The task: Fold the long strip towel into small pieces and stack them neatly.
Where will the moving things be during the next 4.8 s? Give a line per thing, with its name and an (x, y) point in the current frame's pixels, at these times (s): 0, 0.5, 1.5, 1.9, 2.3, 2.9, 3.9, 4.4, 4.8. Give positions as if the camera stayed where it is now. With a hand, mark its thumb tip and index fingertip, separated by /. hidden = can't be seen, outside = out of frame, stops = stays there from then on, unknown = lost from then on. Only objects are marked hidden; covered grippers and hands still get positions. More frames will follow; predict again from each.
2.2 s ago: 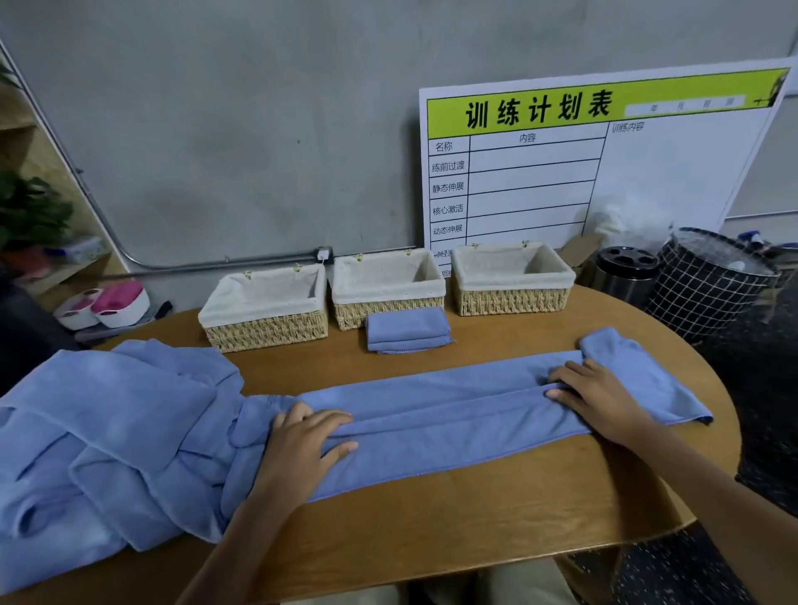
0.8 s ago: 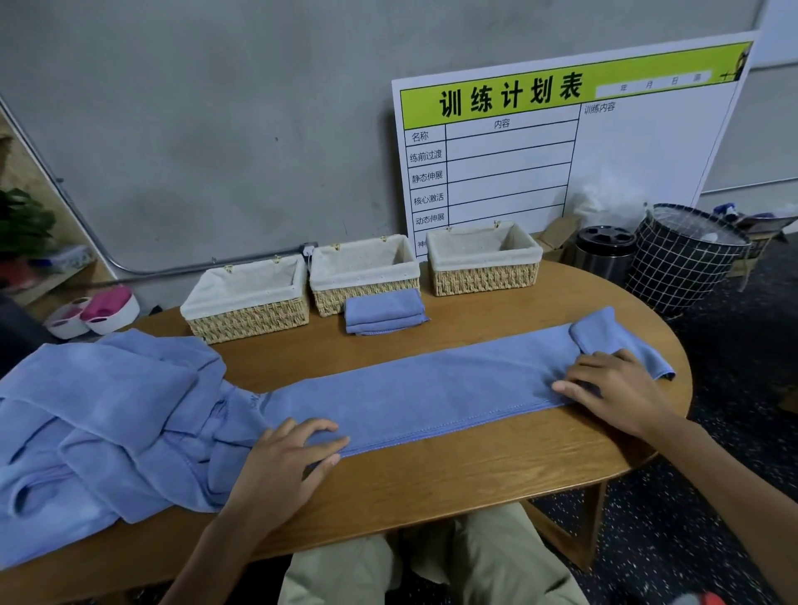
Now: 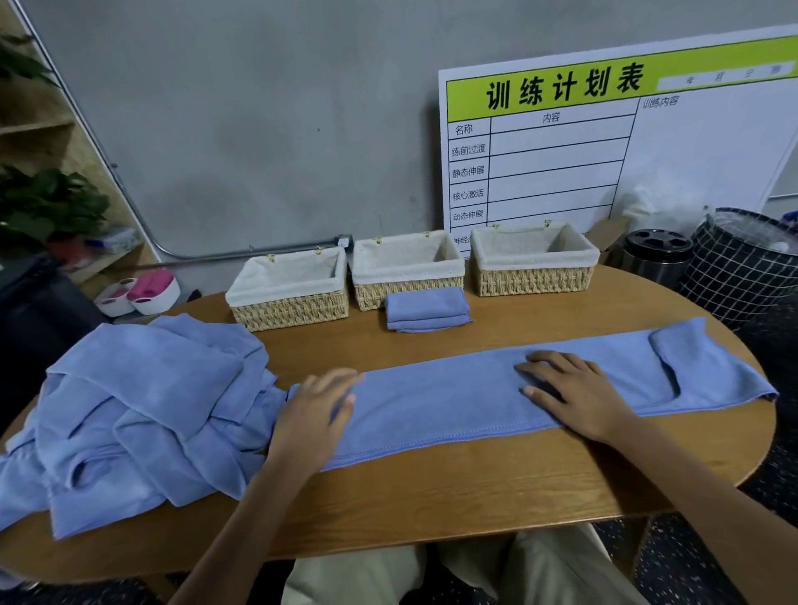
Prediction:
long blue towel: (493, 393) (492, 390) (504, 387) (506, 387) (504, 387) (521, 383) (507, 389) (521, 389) (520, 386)
left hand: (353, 393)/(363, 374) (326, 396)/(330, 378) (303, 412)/(299, 393) (303, 429)/(303, 404) (345, 383)/(347, 360) (395, 413)/(377, 369) (484, 397)/(466, 358) (542, 387)/(526, 357) (542, 389)/(524, 357)
right hand: (528, 386)/(518, 367) (516, 381)/(513, 374) (352, 443)/(357, 443) (357, 437)/(363, 440) (376, 392)/(376, 390) (425, 407)/(420, 366) (532, 380)/(517, 347) (589, 377)/(580, 344) (655, 383)/(639, 351)

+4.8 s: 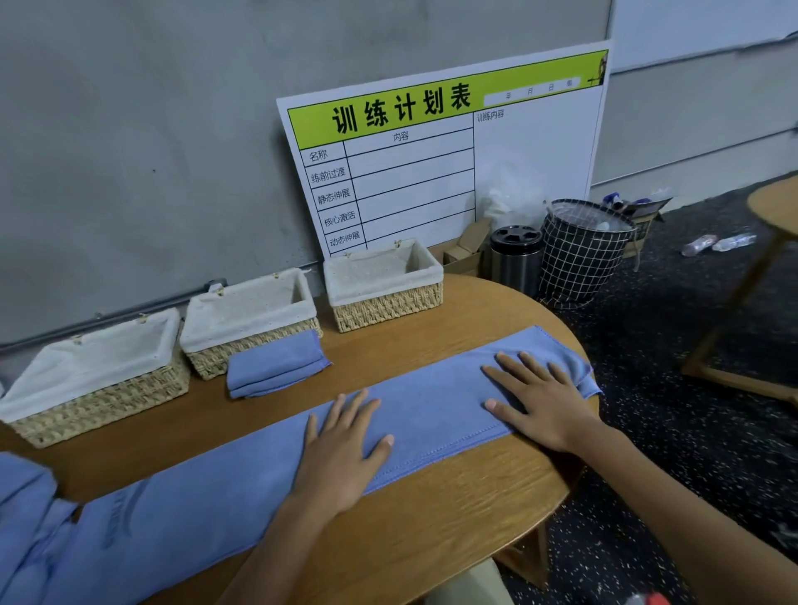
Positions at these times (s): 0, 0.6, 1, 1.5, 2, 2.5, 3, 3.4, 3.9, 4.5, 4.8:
long blue towel: (374, 433) (343, 447) (338, 453) (340, 454) (343, 452) (343, 450) (339, 446) (336, 440) (344, 433) (404, 452) (367, 440)
left hand: (389, 435)/(380, 396) (462, 376)/(461, 370) (548, 387)/(545, 386) (569, 369)/(563, 375) (576, 374)/(577, 374) (562, 388)/(543, 361) (545, 403)/(532, 405) (523, 345)/(524, 335) (537, 319)/(536, 321) (517, 300)/(521, 283) (423, 282)/(435, 273)
right hand: (493, 399)/(485, 363) (567, 369)/(565, 364) (570, 367)/(582, 373) (575, 359)/(588, 363) (582, 376)/(588, 365) (589, 372)/(590, 364) (588, 371)/(588, 364) (589, 373)/(588, 362) (598, 360)/(603, 347) (582, 340)/(591, 322) (481, 324)/(485, 297)

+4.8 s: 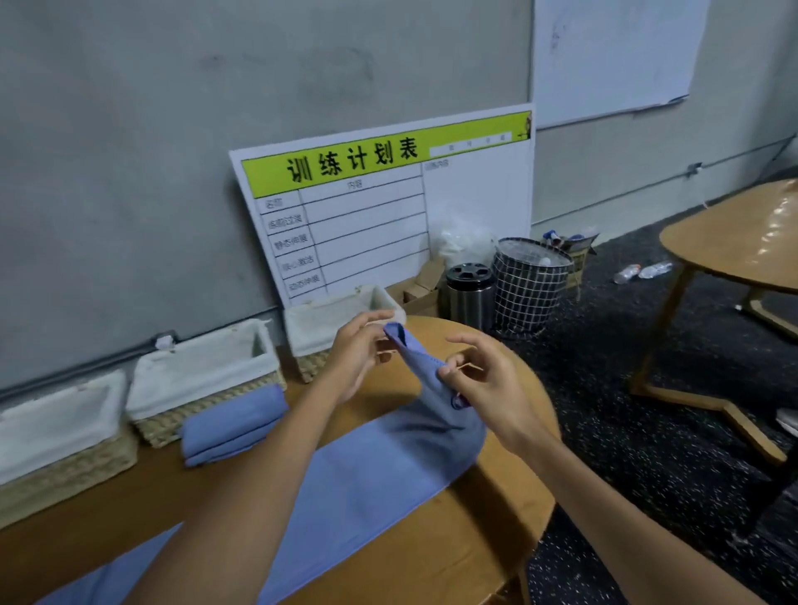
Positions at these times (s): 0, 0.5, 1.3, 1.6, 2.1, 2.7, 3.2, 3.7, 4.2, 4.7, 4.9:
long blue towel: (337, 499) (233, 556) (201, 568) (192, 572) (192, 584) (241, 537) (230, 543) (250, 533) (268, 543) (355, 488) (354, 486)
left hand: (385, 329)/(395, 320) (90, 386)/(164, 411) outside/(78, 502) (69, 500)/(67, 514) (122, 546)/(141, 521) (201, 549)/(188, 498) (162, 566)/(152, 512) (190, 567)/(178, 510) (295, 446)/(306, 423) (408, 399)/(415, 397) (407, 397)/(411, 400)
right hand: (443, 368)/(445, 342) (184, 472)/(180, 437) outside/(9, 592) outside (193, 498)/(196, 500) (266, 496)/(272, 454) (278, 497)/(282, 452) (323, 455)/(335, 434) (352, 459)/(366, 453) (417, 415)/(425, 407) (425, 425)/(428, 402)

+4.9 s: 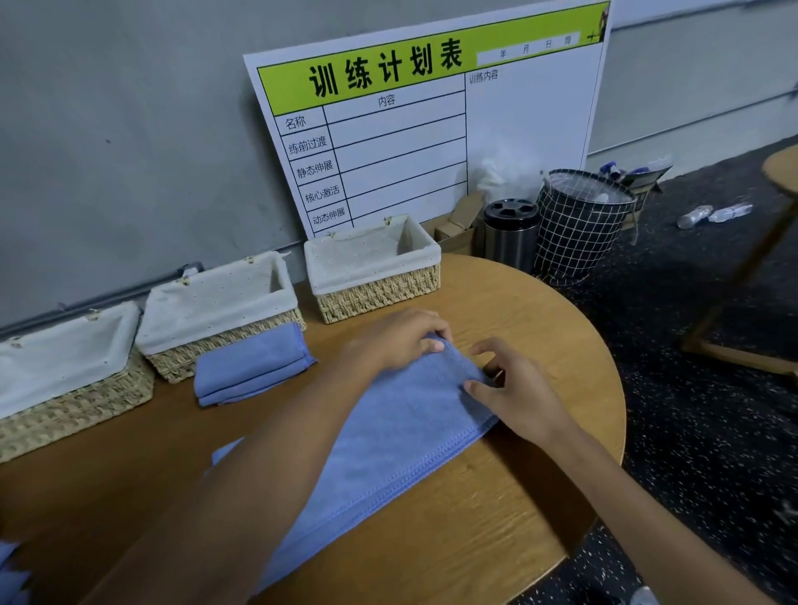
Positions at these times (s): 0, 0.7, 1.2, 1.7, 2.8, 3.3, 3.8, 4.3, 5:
long blue towel: (380, 439) (289, 492) (286, 469) (300, 489) (279, 492) (260, 470) (225, 472) (206, 518) (240, 496)
left hand: (442, 346)/(447, 349) (231, 311)/(281, 315) (184, 413)/(221, 403) (286, 453)/(276, 406) (250, 410)/(249, 383) (220, 398)/(221, 381) (168, 422)/(159, 392) (161, 532)/(163, 503) (213, 486)/(197, 455)
right hand: (464, 380)/(468, 355) (314, 439)/(297, 388) (197, 571)/(206, 518) (315, 455)/(319, 424) (292, 436)/(285, 385) (269, 399)/(267, 381) (232, 413)/(221, 384) (228, 518)/(214, 466) (250, 472)/(269, 403)

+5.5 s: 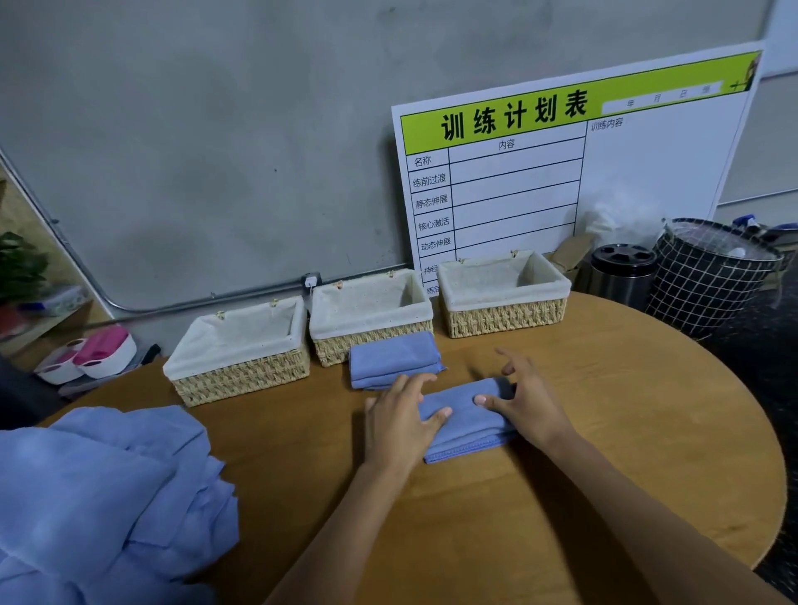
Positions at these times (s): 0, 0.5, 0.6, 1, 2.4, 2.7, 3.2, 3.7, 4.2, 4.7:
long blue towel: (464, 418) (501, 367) (496, 362) (483, 349) (498, 340) stops
long blue towel: (72, 489) (72, 489) (72, 489) (72, 489) (72, 489) (140, 467) (160, 444) (239, 337) (353, 369) (353, 365)
left hand: (449, 402)/(435, 373) (491, 352)/(474, 336) (488, 345)/(469, 332) (473, 335)/(456, 330) (300, 402)/(311, 403) (134, 439)/(145, 430) (118, 402)/(110, 413) (186, 296)/(168, 303) (315, 377)/(322, 358) (326, 316)/(324, 345)
right hand: (474, 398)/(495, 346) (512, 350)/(537, 316) (509, 345)/(535, 316) (496, 334)/(526, 308) (364, 377)/(368, 377) (212, 446)/(212, 437) (153, 417)/(154, 422) (224, 279)/(231, 287) (334, 330)/(371, 355) (355, 314)/(359, 324)

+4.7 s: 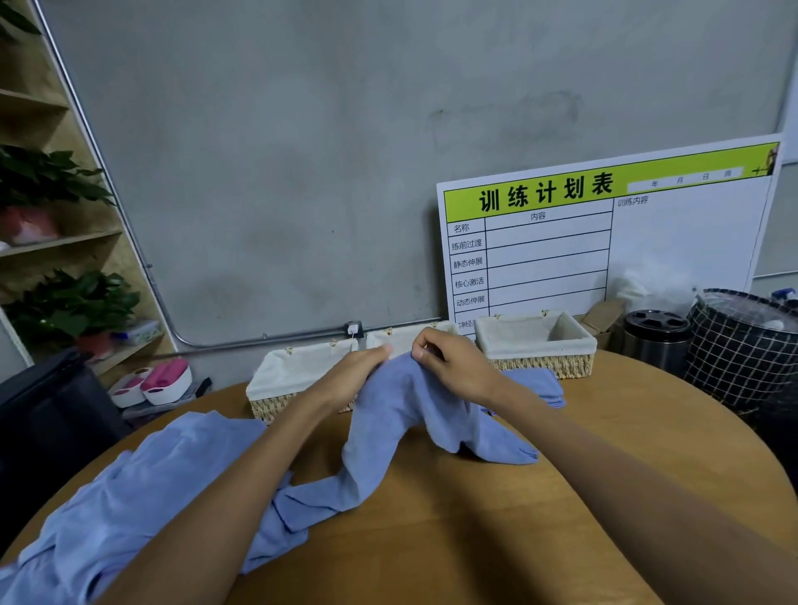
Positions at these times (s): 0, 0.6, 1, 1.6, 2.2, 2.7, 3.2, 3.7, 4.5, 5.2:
long blue towel: (401, 399) (395, 370) (401, 383) (424, 367) (428, 358) (448, 379) (482, 476) (480, 512) (473, 520) (469, 520)
left hand: (395, 351)/(393, 373) (365, 289)/(346, 297) (346, 291)/(313, 295) (312, 253)/(282, 266) (288, 250)/(268, 256) (256, 255)/(236, 278) (353, 339)/(335, 346) (384, 421)/(368, 423) (380, 458)/(370, 439) (378, 466)/(370, 447)
right hand: (417, 351)/(419, 359) (418, 303)/(447, 311) (449, 299)/(490, 306) (488, 251)/(549, 266) (509, 243)/(576, 260) (567, 220)/(656, 236) (548, 319)/(602, 323) (535, 410)/(556, 406) (541, 437)/(542, 415) (539, 439)/(541, 417)

